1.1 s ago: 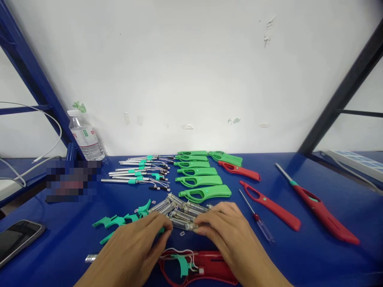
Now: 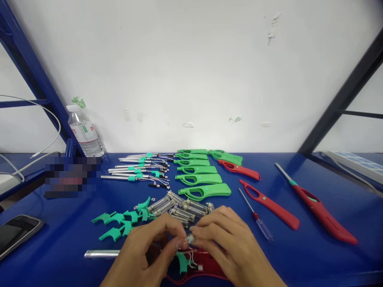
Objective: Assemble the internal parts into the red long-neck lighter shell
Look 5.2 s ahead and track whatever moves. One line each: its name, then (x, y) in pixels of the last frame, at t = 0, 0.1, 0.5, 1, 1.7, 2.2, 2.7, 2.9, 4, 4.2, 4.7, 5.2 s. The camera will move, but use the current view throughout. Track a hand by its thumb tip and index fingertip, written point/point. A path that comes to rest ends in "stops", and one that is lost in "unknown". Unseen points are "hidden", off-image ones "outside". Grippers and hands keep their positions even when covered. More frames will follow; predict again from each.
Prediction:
clear plastic gas tank: (200, 237) (201, 237) (199, 237) (212, 236) (214, 241) (213, 244) (211, 245) (211, 245) (208, 239) (209, 240) (209, 241) (209, 237)
small metal clip: (186, 241) (186, 242) (182, 243) (194, 236) (199, 244) (197, 246) (195, 245) (195, 244) (192, 239) stops
left hand: (185, 232)/(183, 251) (182, 228)/(175, 254) (178, 229)/(162, 263) (185, 241)/(195, 224) (183, 242)/(196, 245) (184, 243)/(197, 244) (184, 239)/(195, 246) (186, 238)/(195, 246) (181, 235)/(189, 238) (180, 235)/(190, 240) (180, 236)/(193, 241) (182, 234)/(191, 231)
right hand: (196, 239)/(193, 240) (197, 236)/(193, 241) (196, 232)/(185, 238) (207, 233)/(201, 232) (211, 233)/(203, 241) (208, 233)/(200, 240) (202, 238)/(198, 242) (203, 241)/(198, 243) (206, 238)/(198, 233) (205, 239)/(198, 234) (206, 238)/(198, 234) (206, 235)/(199, 232)

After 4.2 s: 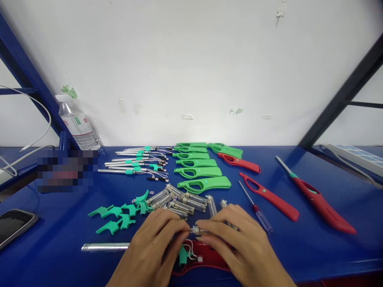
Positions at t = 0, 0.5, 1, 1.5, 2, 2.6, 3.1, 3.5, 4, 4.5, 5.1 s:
clear plastic gas tank: (208, 231) (208, 232) (208, 228) (207, 231) (209, 233) (211, 238) (213, 242) (210, 237) stops
left hand: (179, 228)/(189, 233) (179, 229)/(192, 234) (181, 227)/(190, 224) (178, 228)/(189, 235) (173, 228)/(183, 217) (166, 232)/(175, 246) (182, 242)/(180, 236) (157, 232)/(166, 251) (147, 238)/(161, 254) (174, 252)/(181, 242) (173, 251)/(179, 246)
right hand: (205, 233)/(198, 227) (205, 231)/(197, 227) (206, 229)/(198, 225) (205, 232)/(198, 226) (203, 232)/(198, 228) (204, 231)/(200, 240) (209, 228)/(208, 250) (205, 229)/(199, 238) (197, 242)/(195, 241) stops

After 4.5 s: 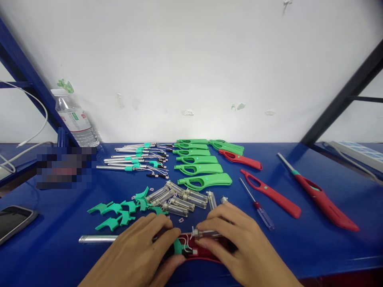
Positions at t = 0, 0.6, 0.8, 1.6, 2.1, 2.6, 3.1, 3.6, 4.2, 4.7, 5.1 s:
left hand: (174, 248)/(181, 238) (173, 247)/(180, 242) (171, 246)/(181, 242) (180, 243)/(187, 232) (170, 242)/(184, 241) (169, 243)/(184, 243) (171, 244)/(185, 243) (170, 244)/(183, 243) (170, 247)/(184, 246) (170, 246)/(184, 245) (171, 245)/(186, 243)

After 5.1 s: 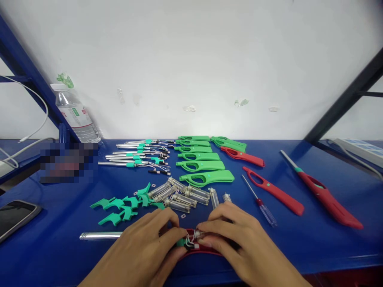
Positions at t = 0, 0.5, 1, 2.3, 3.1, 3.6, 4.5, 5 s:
left hand: (173, 240)/(188, 238) (172, 242)/(187, 241) (174, 240)/(186, 241) (175, 239)/(185, 244) (172, 240)/(185, 243) (174, 235)/(185, 242) (176, 228)/(186, 239) (179, 230)/(185, 241)
right hand: (201, 232)/(190, 234) (203, 236)/(192, 238) (202, 234)/(192, 239) (201, 235)/(193, 238) (204, 230)/(193, 236) (203, 235)/(194, 237) (203, 232)/(194, 235) (208, 235)/(199, 232)

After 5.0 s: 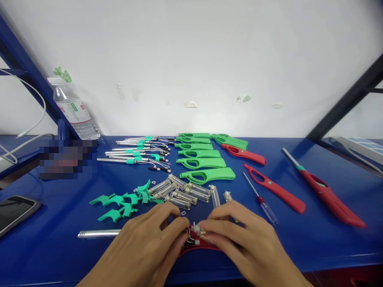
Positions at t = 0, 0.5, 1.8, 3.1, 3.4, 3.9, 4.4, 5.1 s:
left hand: (179, 227)/(185, 238) (182, 220)/(191, 232) (176, 225)/(192, 227) (180, 229)/(196, 232) (176, 232)/(194, 232) (182, 233)/(198, 231) (182, 235)/(195, 237) (181, 236)/(193, 242)

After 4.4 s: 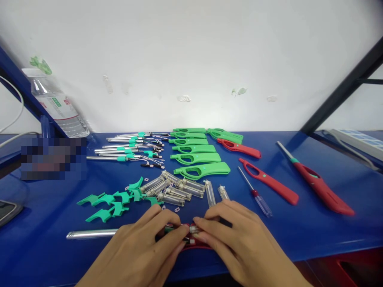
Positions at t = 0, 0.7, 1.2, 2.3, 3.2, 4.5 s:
left hand: (174, 232)/(189, 233) (173, 234)/(187, 239) (168, 236)/(182, 242) (167, 237)/(187, 242) (199, 243)/(197, 233) (184, 240)/(191, 238)

